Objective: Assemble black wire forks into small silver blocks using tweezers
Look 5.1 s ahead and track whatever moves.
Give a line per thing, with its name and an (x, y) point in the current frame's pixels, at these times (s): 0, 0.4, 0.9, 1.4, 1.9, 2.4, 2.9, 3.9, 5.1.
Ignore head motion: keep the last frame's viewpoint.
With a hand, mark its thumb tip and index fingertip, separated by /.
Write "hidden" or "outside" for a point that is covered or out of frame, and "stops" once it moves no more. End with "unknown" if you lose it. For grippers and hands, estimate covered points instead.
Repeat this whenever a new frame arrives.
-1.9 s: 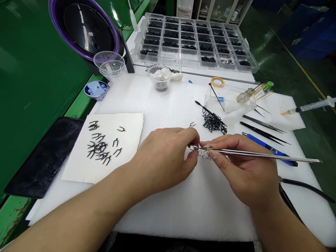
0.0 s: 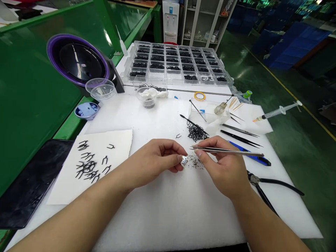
long silver tweezers: (227, 151) (227, 151) (229, 148) (225, 147) (223, 148) (233, 157) (229, 160) (214, 166) (226, 149)
right hand: (196, 151)/(198, 149) (196, 152)/(197, 151) (199, 148)/(201, 148) (201, 152)/(202, 152) (200, 152)/(201, 153) (197, 161)/(198, 158) (193, 164)/(192, 162) (192, 165)/(189, 162) (201, 155)/(201, 154)

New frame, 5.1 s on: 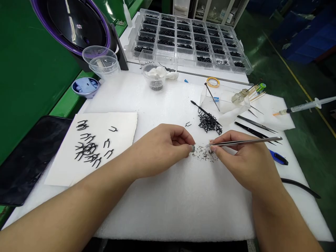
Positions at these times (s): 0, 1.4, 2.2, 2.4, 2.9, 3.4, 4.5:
long silver tweezers: (244, 142) (256, 151) (254, 152) (254, 154) (251, 154) (248, 170) (245, 151)
left hand: (193, 149)/(194, 149) (201, 156)/(194, 152) (200, 155)/(193, 153) (200, 155)/(193, 153) (199, 155)/(193, 153) (196, 154)/(192, 152) (193, 147)/(193, 149)
right hand: (213, 146)/(213, 145) (206, 153)/(210, 152) (204, 155)/(207, 152) (204, 155)/(207, 152) (204, 153)/(206, 151) (203, 156)/(203, 157) (209, 149)/(208, 146)

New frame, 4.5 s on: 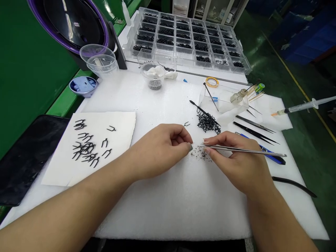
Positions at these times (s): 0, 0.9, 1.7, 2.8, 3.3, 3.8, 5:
long silver tweezers: (243, 150) (238, 151) (240, 150) (250, 157) (247, 165) (249, 170) (255, 168)
left hand: (191, 147)/(192, 148) (195, 153)/(192, 151) (194, 154)/(192, 151) (198, 153)/(192, 152) (195, 152)/(191, 152) (194, 151)/(194, 151) (198, 151)/(196, 151)
right hand: (207, 149)/(206, 145) (208, 152)/(204, 148) (206, 150)/(204, 147) (201, 155)/(203, 153) (201, 155)/(201, 151) (202, 156)/(200, 154) (203, 158)/(204, 154)

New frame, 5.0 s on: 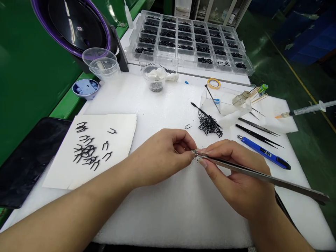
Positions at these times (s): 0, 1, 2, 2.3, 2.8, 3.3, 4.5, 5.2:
long silver tweezers: (259, 175) (259, 171) (262, 173) (273, 170) (316, 155) (232, 138) (244, 133) (248, 141)
right hand: (204, 163)/(205, 158) (205, 163)/(207, 159) (205, 163)/(207, 158) (211, 158)/(216, 153) (265, 148)/(258, 142) (223, 138)/(223, 137) (221, 141)/(218, 142) (215, 146)/(211, 137)

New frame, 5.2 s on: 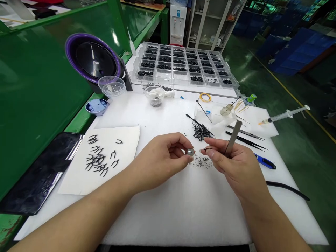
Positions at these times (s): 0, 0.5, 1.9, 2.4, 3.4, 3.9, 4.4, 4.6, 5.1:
long silver tweezers: (231, 143) (223, 155) (216, 155) (216, 156) (214, 156) (215, 159) (217, 159) (214, 162) (213, 162)
small silver block: (190, 151) (190, 153) (194, 160) (193, 159) (193, 160) stops
black wire fork: (206, 148) (200, 155) (198, 162) (198, 161) (198, 162) (198, 162) (199, 162) (198, 162) hidden
left hand: (195, 157)/(192, 155) (194, 158)/(193, 155) (198, 162)/(196, 159) (197, 163)/(196, 159) (196, 163)/(196, 161) (195, 163)/(194, 161) (193, 162)/(195, 161) stops
right hand: (206, 150)/(203, 142) (205, 156)/(202, 153) (203, 166)/(200, 164) (203, 165)/(199, 163) (202, 166)/(199, 165) (203, 166)/(197, 164) (204, 166)/(199, 166) stops

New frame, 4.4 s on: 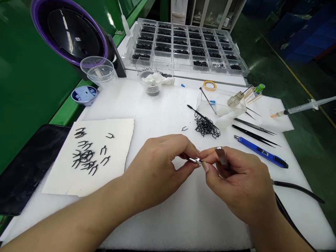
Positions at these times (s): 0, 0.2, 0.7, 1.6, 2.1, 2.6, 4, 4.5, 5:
long silver tweezers: (223, 160) (219, 163) (218, 162) (211, 160) (205, 155) (207, 152) (208, 169) (203, 173) (202, 170)
small silver block: (195, 160) (195, 161) (194, 162) (192, 160) (193, 160) (194, 163) (191, 167) (188, 170) (188, 168)
left hand: (194, 162)/(197, 161) (193, 163)/(196, 162) (191, 161)/(194, 161) (190, 161)/(194, 160) (191, 163)/(197, 162) (191, 165)/(197, 164) (188, 166)/(201, 163) (188, 170)/(201, 165) (187, 167)/(202, 152)
right hand: (206, 166)/(201, 166) (206, 166)/(202, 166) (206, 167)/(201, 168) (206, 165)/(201, 167) (202, 167)/(206, 173) (200, 167)/(203, 172) (204, 173)/(205, 180) (203, 176)/(201, 181) (203, 174)/(201, 180)

